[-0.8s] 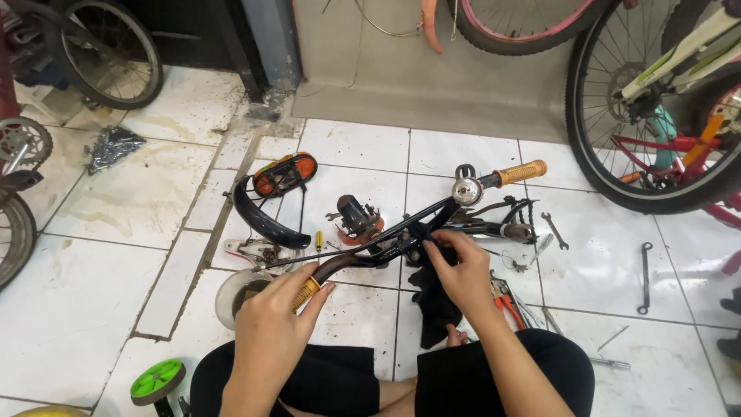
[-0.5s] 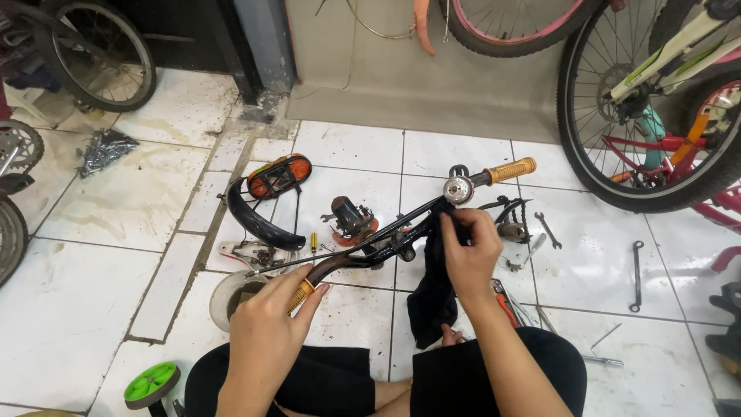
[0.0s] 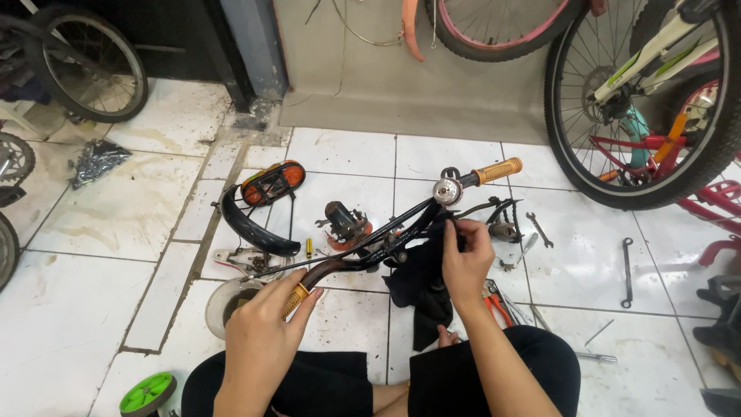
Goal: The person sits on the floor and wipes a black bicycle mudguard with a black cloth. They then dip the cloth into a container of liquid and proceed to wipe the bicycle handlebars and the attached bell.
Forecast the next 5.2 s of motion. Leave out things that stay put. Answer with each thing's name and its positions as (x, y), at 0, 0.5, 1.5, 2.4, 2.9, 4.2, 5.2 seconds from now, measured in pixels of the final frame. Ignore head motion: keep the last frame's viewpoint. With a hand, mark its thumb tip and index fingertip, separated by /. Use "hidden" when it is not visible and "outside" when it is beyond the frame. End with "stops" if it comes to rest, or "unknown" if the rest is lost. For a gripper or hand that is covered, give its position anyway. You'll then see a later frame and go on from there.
black wiping cloth: (419, 266) (456, 238) (463, 220) (430, 193) (442, 221) (434, 222) (453, 209)
left hand: (316, 296)/(299, 274) (313, 304)/(295, 281) (319, 301)/(303, 277) (319, 300)/(302, 277) (320, 294)/(304, 274) (326, 286)/(310, 263) (326, 293)/(309, 270)
right hand: (448, 225)/(453, 227) (465, 185)/(464, 166) (474, 158)/(478, 170) (411, 213)/(413, 201) (487, 137)/(467, 168) (448, 152)/(445, 178) (451, 213)/(449, 202)

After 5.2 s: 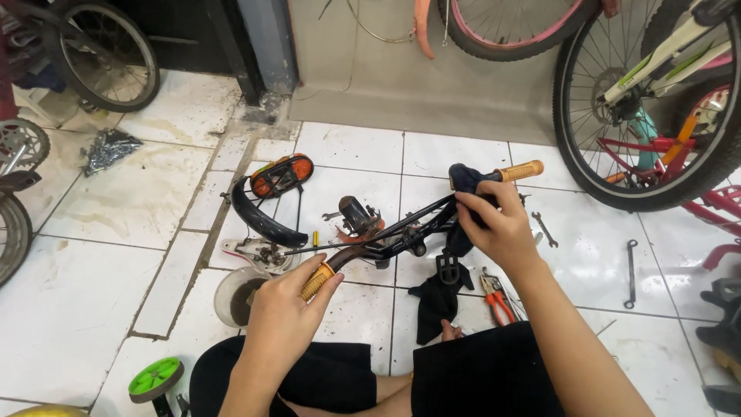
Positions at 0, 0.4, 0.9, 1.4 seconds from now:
black wiping cloth: (464, 203) (427, 244) (361, 232) (446, 284)
left hand: (337, 279)/(321, 257) (336, 277)/(319, 256) (337, 274)/(319, 253) (341, 267)/(325, 230)
right hand: (462, 207)/(460, 196) (424, 236)/(440, 213) (373, 257)/(368, 233) (493, 257)/(494, 242)

